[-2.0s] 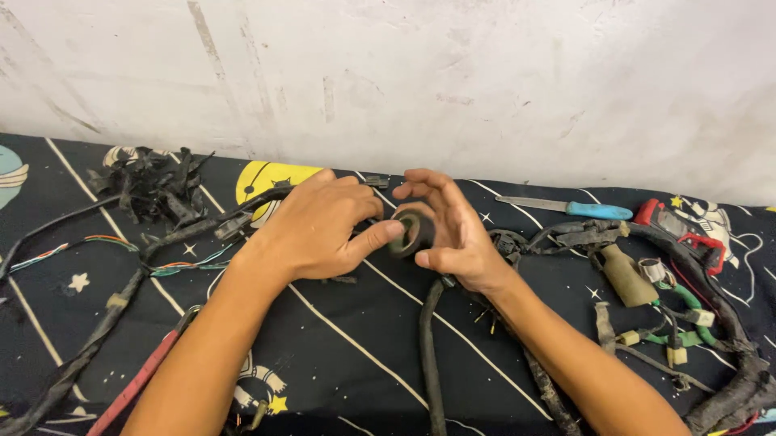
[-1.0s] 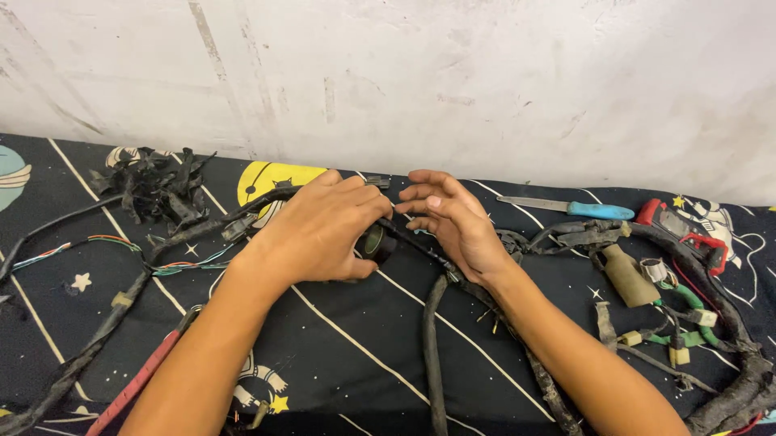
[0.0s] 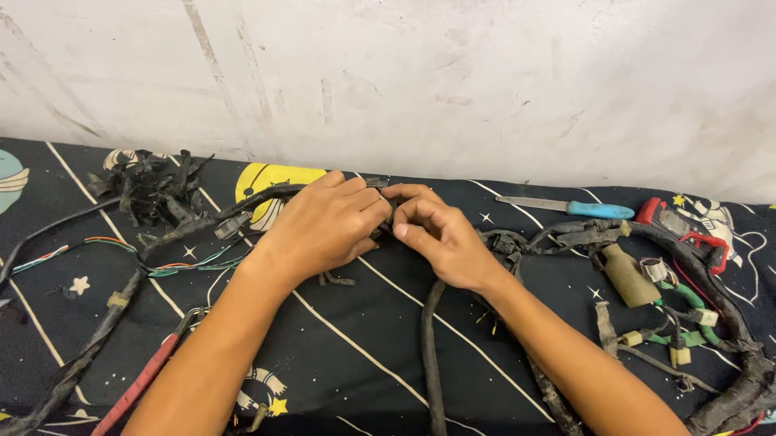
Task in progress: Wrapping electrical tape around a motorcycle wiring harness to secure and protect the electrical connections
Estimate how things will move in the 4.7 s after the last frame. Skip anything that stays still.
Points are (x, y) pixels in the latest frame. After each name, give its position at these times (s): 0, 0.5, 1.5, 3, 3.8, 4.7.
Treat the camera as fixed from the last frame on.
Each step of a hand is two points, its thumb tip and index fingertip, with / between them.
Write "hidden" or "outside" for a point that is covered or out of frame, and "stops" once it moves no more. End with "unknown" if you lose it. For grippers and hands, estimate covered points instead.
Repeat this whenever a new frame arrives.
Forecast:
black electrical tape roll: (388, 223) (388, 211) (401, 210) (391, 267) (374, 233) (416, 220)
left hand: (368, 241)/(374, 214) (377, 232)/(375, 215) (378, 217)/(373, 214) (406, 258)/(380, 232) (369, 257)/(384, 208) (383, 243)/(374, 231)
right hand: (396, 231)/(395, 232) (428, 197)/(424, 185) (402, 208)/(394, 193) (446, 232)/(409, 211) (420, 202)/(410, 185) (427, 233)/(409, 184)

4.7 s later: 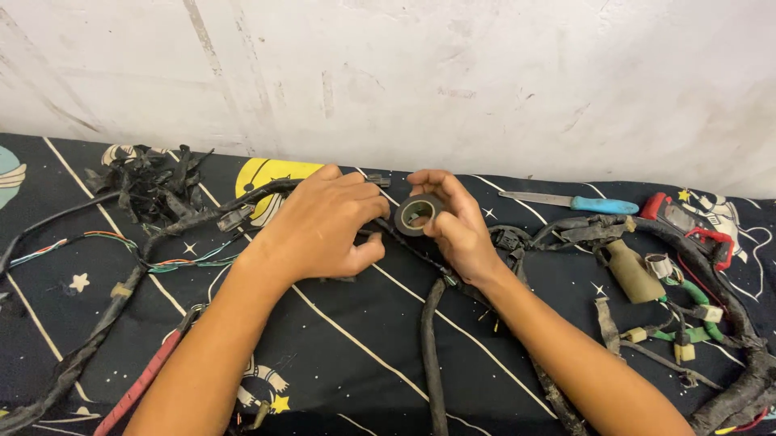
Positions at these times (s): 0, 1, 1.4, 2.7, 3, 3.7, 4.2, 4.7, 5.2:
black electrical tape roll: (418, 216) (393, 261) (381, 242) (411, 214) (414, 219) (420, 244) (402, 278) (379, 249) (389, 231)
left hand: (385, 240)/(376, 227) (393, 308)/(386, 222) (362, 269)/(378, 212) (386, 252)/(395, 206) (379, 232)/(378, 214) (393, 236)/(376, 233) (413, 282)/(377, 234) (384, 284)/(377, 222) (405, 268)/(382, 214)
right hand: (429, 229)/(411, 179) (442, 210)/(416, 191) (428, 188)/(405, 180) (448, 197)/(413, 180) (424, 206)/(401, 195) (417, 244)/(421, 203) (450, 221)/(432, 212) (423, 190)/(395, 198) (404, 211)/(392, 200)

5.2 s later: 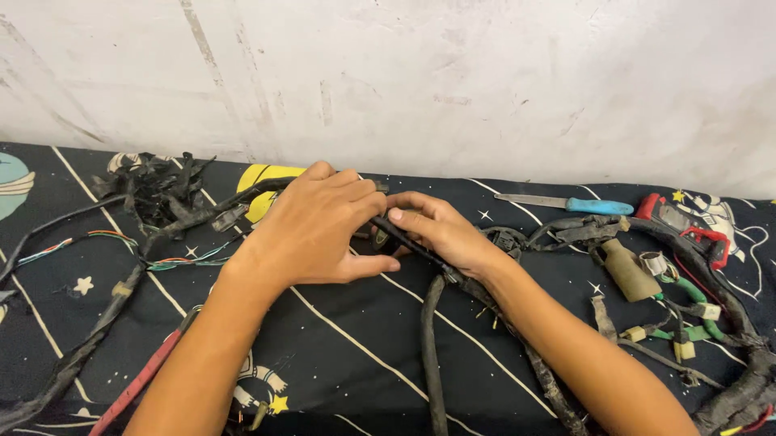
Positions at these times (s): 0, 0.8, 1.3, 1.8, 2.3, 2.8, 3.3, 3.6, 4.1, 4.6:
black electrical tape roll: (383, 234) (403, 202) (403, 206) (401, 229) (379, 252) (375, 249) (389, 229) (393, 215) (397, 214) (413, 207)
black motorcycle wiring harness: (405, 240) (400, 236) (393, 236) (388, 232) (388, 234) (394, 233) stops
left hand: (398, 268)/(375, 216) (375, 228)/(361, 205) (375, 227)/(365, 210) (368, 227)/(366, 210) (372, 228)/(365, 210) (373, 226)/(362, 211) (382, 225)/(361, 216) (383, 226)/(361, 217) (381, 225)/(359, 213) (379, 224)/(365, 207)
right hand: (398, 214)/(387, 205) (403, 213)/(423, 166) (398, 222)/(408, 182) (425, 232)/(415, 204) (386, 250)/(402, 188) (370, 272)/(382, 191) (365, 254)/(397, 179) (372, 246)/(378, 195) (379, 245)/(397, 224) (418, 211)/(417, 187)

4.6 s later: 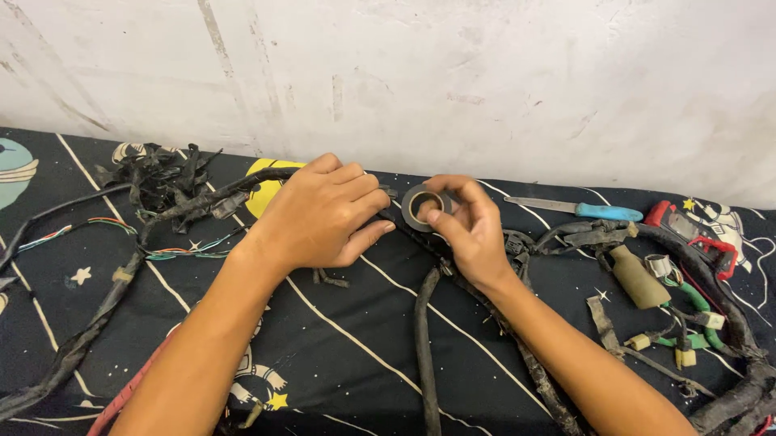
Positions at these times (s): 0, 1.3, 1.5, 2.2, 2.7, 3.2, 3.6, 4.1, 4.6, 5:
black electrical tape roll: (426, 207) (405, 257) (397, 260) (397, 241) (411, 219) (421, 209) (421, 211) (436, 218) (434, 234) (399, 259)
right hand: (431, 212)/(430, 187) (413, 244)/(418, 237) (402, 261)/(402, 201) (389, 255)/(400, 240) (416, 212)/(408, 230) (421, 226)/(429, 179) (422, 236)/(429, 176) (440, 232)/(447, 184) (435, 241)/(426, 207) (401, 275)/(412, 247)

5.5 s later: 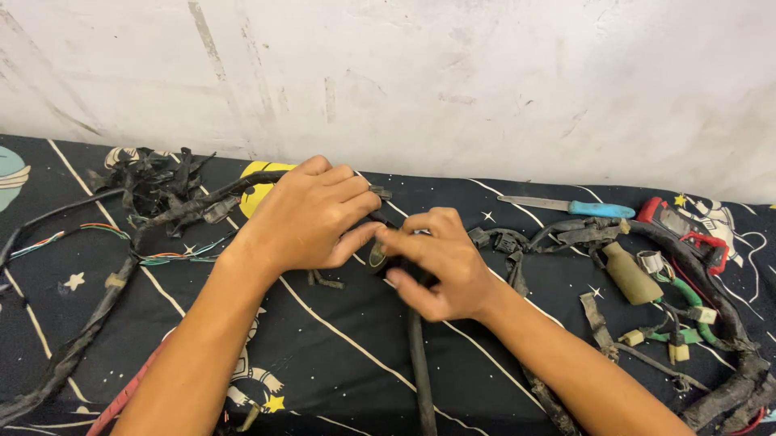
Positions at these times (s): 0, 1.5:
black electrical tape roll: (384, 251) (427, 214)
right hand: (391, 271)/(380, 234) (423, 221)/(418, 181)

